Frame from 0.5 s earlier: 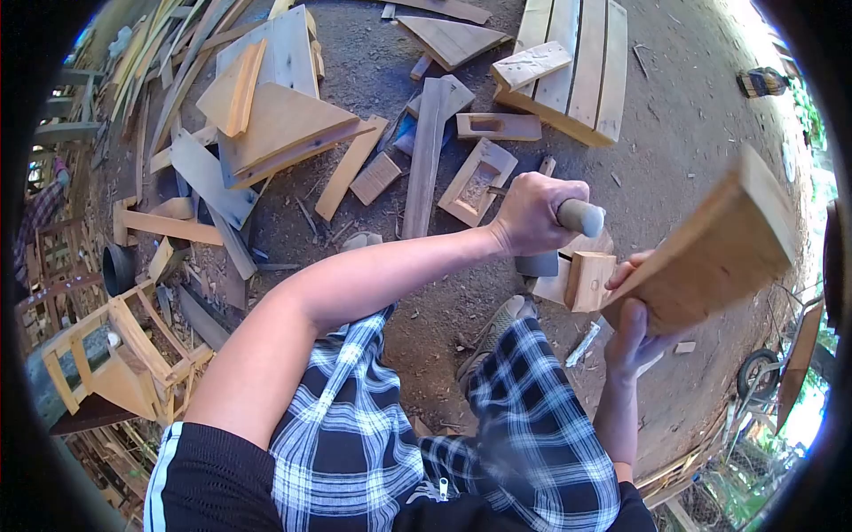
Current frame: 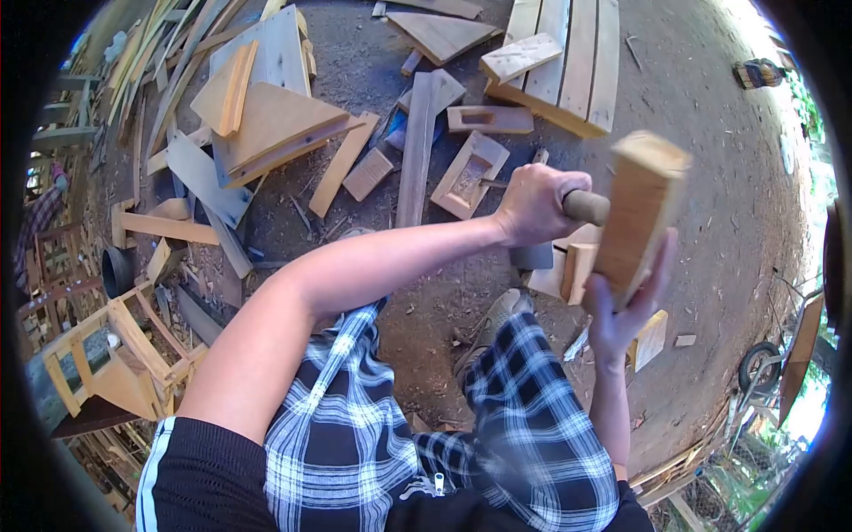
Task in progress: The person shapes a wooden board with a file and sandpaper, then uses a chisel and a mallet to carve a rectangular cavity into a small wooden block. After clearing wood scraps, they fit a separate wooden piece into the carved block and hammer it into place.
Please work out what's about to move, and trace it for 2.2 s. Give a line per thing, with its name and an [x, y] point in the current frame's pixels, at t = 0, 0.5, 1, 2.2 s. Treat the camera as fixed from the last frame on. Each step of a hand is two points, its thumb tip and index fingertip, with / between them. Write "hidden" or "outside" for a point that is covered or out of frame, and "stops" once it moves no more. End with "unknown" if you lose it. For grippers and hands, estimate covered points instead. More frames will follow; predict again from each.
chisel with round wooden handle: [584, 206] [526, 102] [505, 114] [577, 190]
left hand: [590, 212]/[581, 199] [561, 114]/[544, 130] [546, 115]/[528, 138] [589, 194]/[575, 188]
right hand: [599, 273]/[667, 237] [605, 268]/[672, 239] [579, 269]/[650, 230] [599, 258]/[670, 218]

